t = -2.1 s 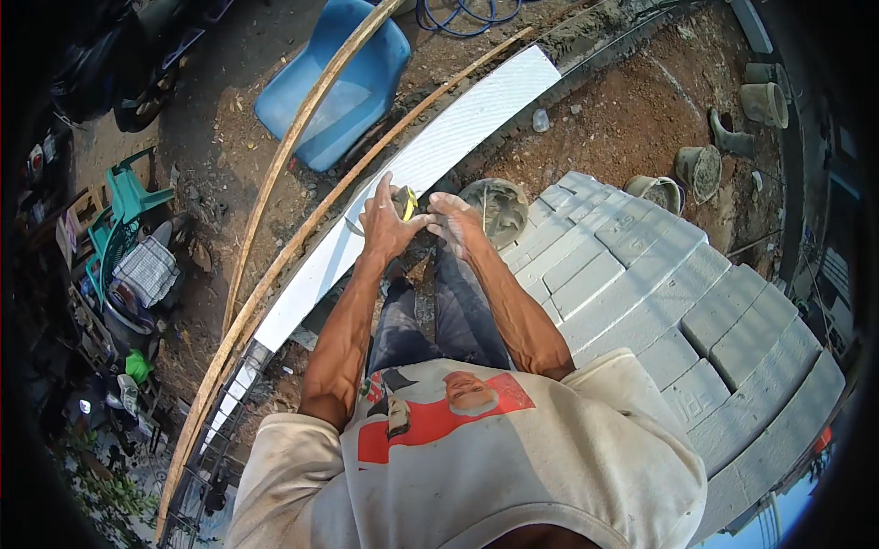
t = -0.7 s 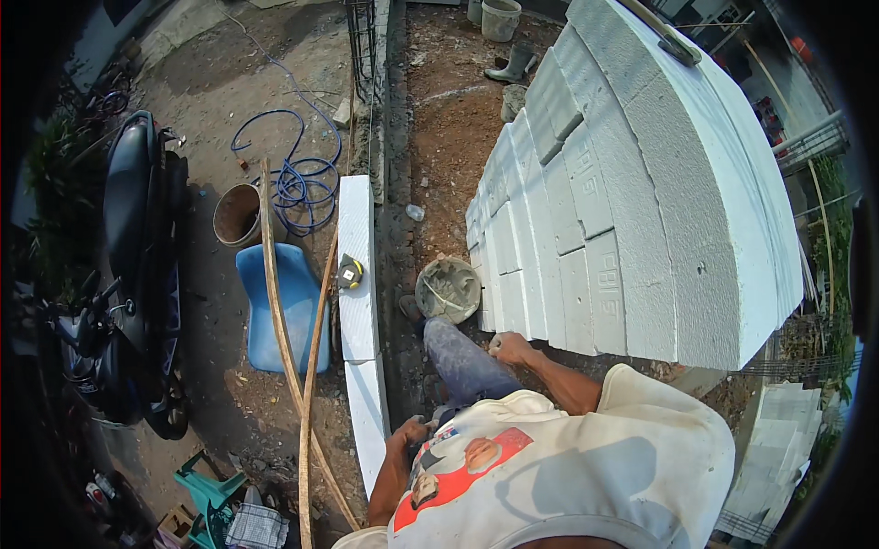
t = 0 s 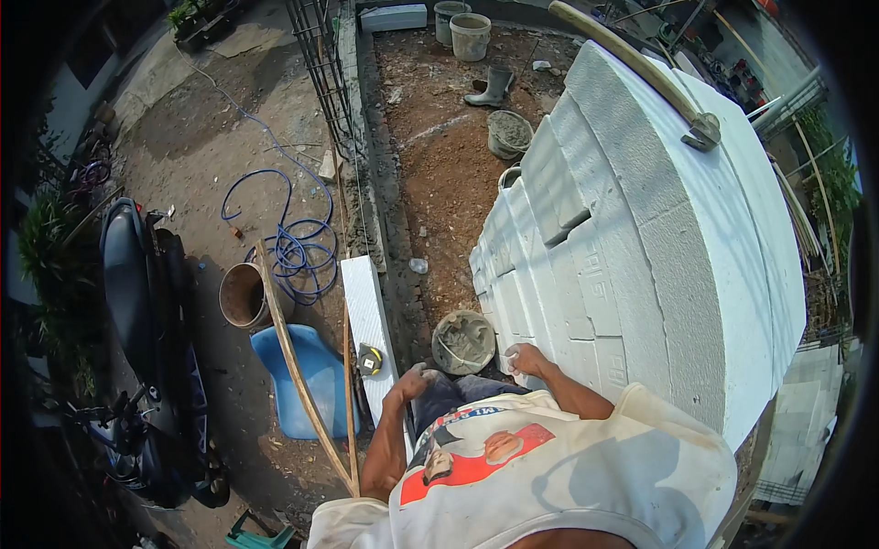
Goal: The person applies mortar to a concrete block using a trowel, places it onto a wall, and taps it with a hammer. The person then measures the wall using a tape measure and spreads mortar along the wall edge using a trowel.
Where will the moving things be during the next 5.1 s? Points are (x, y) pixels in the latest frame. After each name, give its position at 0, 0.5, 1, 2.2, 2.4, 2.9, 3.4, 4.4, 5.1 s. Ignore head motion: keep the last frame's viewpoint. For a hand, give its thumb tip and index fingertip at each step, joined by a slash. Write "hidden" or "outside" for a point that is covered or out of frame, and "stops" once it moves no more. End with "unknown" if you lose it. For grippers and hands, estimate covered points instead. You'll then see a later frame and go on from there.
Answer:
left hand: (435, 375)/(424, 366) (421, 300)/(408, 286) (399, 264)/(392, 267) (447, 98)/(443, 102) (438, 97)/(434, 102) (404, 78)/(402, 84) (378, 63)/(373, 69) (341, 93)/(344, 94) (389, 24)/(387, 26)
right hand: (512, 364)/(507, 357) (509, 351)/(510, 341) (472, 250)/(466, 245) (455, 198)/(460, 205) (461, 184)/(465, 189) (472, 110)/(476, 115) (461, 38)/(467, 47) (433, 29)/(440, 38) (413, 10)/(418, 11)

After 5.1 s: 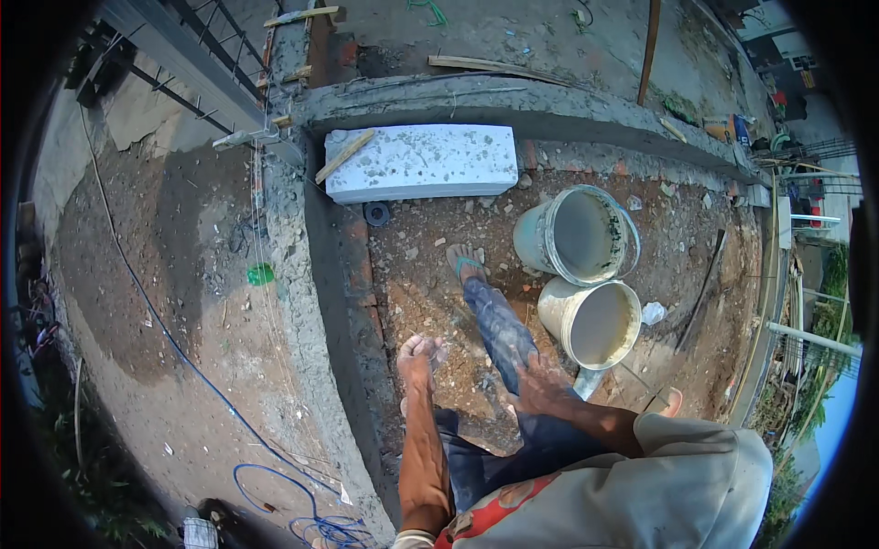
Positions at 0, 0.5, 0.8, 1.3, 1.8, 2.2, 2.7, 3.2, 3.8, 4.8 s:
left hand: (427, 344)/(419, 338) (424, 100)/(421, 91) (432, 200)/(418, 179) (440, 472)/(434, 470) (606, 433)/(612, 427) (567, 449)/(572, 436) (556, 494)/(558, 489) (550, 537)/(551, 529) outside outside
right hand: (504, 401)/(516, 355) (527, 347)/(533, 304) (520, 332)/(522, 289) (543, 255)/(519, 257) (433, 445)/(421, 446) (419, 485)/(418, 477) (429, 534)/(428, 530) outside outside outside

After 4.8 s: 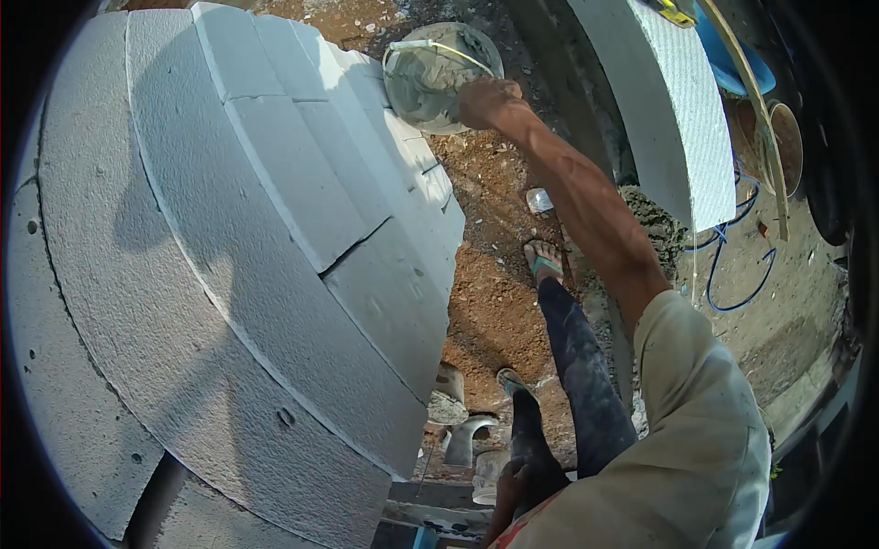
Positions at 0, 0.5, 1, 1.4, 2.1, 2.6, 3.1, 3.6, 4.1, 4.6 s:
pointed steel trowel: (446, 82) (477, 96) (553, 221) (605, 397) (593, 451) (565, 483) (577, 488) (577, 503) (582, 494) (581, 466)
bucket of mortar with white handle: (445, 398) (445, 398) (445, 398) (445, 398) (445, 398) (443, 405) (467, 417) (568, 444) (589, 440) (578, 430)
left hand: (527, 466)/(521, 460) (523, 460)/(520, 455) (478, 459)/(477, 450) (446, 455)/(442, 447) (423, 390)/(404, 372) (425, 427)/(419, 430) (470, 437)/(456, 431) (546, 465)/(543, 460) (580, 462)/(579, 456) (572, 447)/(569, 437)
right hand: (470, 115)/(477, 108) (493, 143)/(510, 131) (560, 266)/(570, 259) (600, 432)/(601, 427) (580, 479)/(584, 472) (549, 507)/(554, 502) (563, 508)/(563, 505) (568, 513)/(563, 518) (574, 508)/(570, 506) (578, 483)/(582, 478)

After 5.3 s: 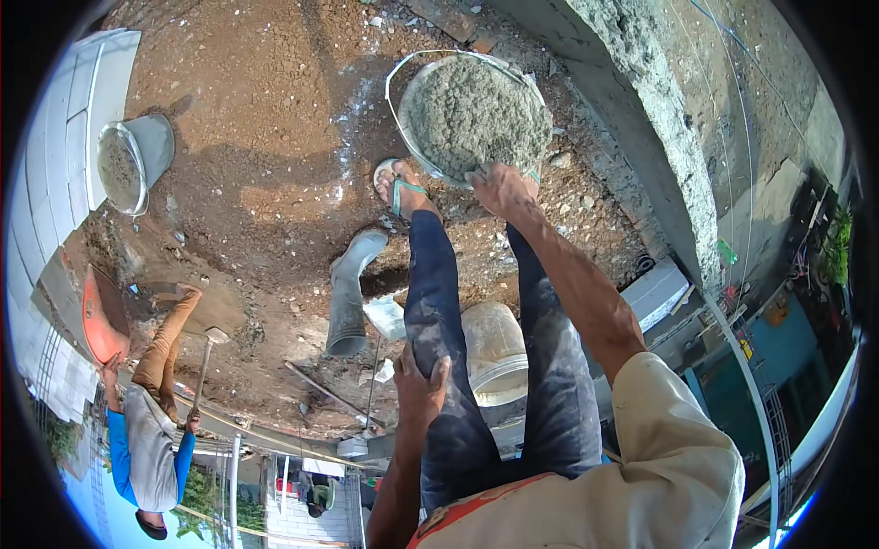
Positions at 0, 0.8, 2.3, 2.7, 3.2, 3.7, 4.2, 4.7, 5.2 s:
pointed steel trowel: (478, 159) (469, 163) (481, 153) (479, 174) (467, 150) outside (601, 85) (455, 163) (464, 148)
left hand: (446, 362)/(408, 338) (467, 338)/(435, 322) (457, 332)/(428, 318) (458, 335)/(430, 319) (457, 332)/(428, 316) (461, 329)/(430, 314) (451, 330)/(422, 318) (449, 336)/(419, 321) (459, 332)/(430, 315)
right hand: (470, 176)/(485, 179) (493, 190)/(496, 175) (528, 183)/(519, 163) (481, 189)/(494, 185) (493, 180)/(499, 179) (616, 45)/(613, 30) (622, 151)/(629, 137) (459, 177)/(466, 176) (478, 179)/(488, 173)

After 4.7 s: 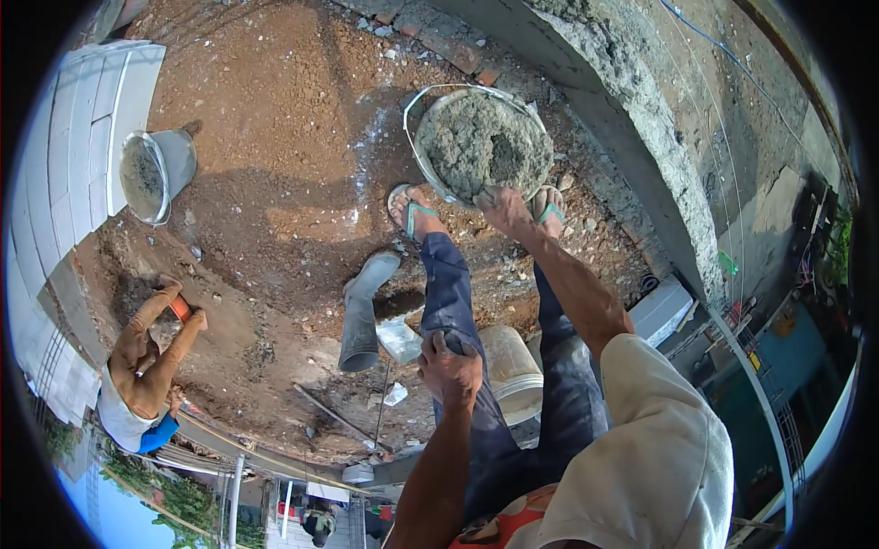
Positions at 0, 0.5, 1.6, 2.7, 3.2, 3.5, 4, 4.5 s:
pointed steel trowel: (474, 184) (482, 170) (596, 150) (479, 175) (503, 176) (595, 150) (687, 148) (551, 158)
left hand: (466, 347)/(438, 332) (476, 343)/(449, 326) (480, 333)/(450, 325) (470, 344)/(443, 328) (477, 344)/(449, 327) (467, 341)/(440, 328) stops
right hand: (477, 197)/(485, 196) (496, 198)/(504, 193) (626, 203)/(629, 196) (489, 199)/(496, 196) (525, 212)/(523, 195) (620, 205)/(613, 188) (702, 199)/(705, 192) (561, 205)/(567, 201)

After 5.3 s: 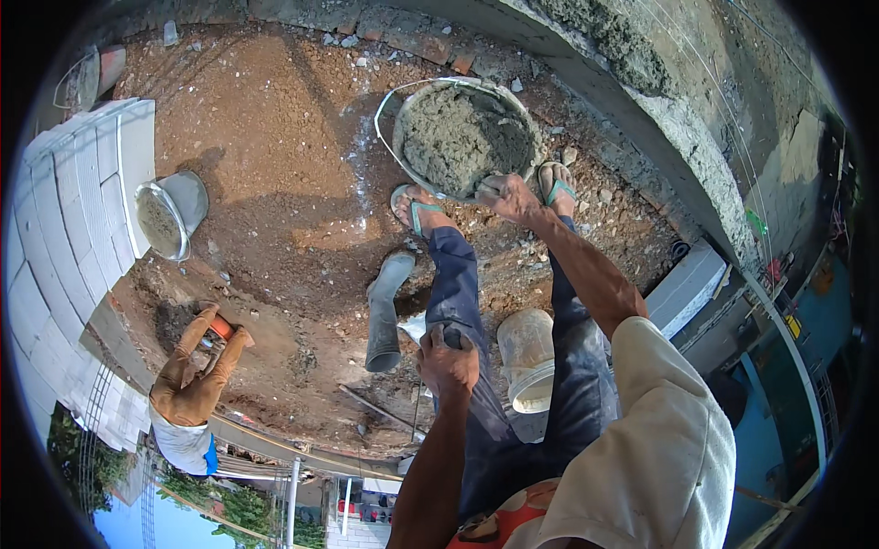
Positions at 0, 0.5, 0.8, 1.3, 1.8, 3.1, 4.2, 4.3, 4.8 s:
pointed steel trowel: (464, 174) (582, 148) (698, 139) (567, 157) (466, 137) (453, 165) (721, 185) (726, 188) (597, 2)
right hand: (477, 196)/(480, 187) (617, 201)/(611, 184) (703, 176)/(705, 166) (607, 214)/(606, 194) (495, 174)/(480, 150) (477, 193)/(473, 186) (728, 222)/(728, 212) (730, 215)/(729, 212) (607, 40)/(605, 42)

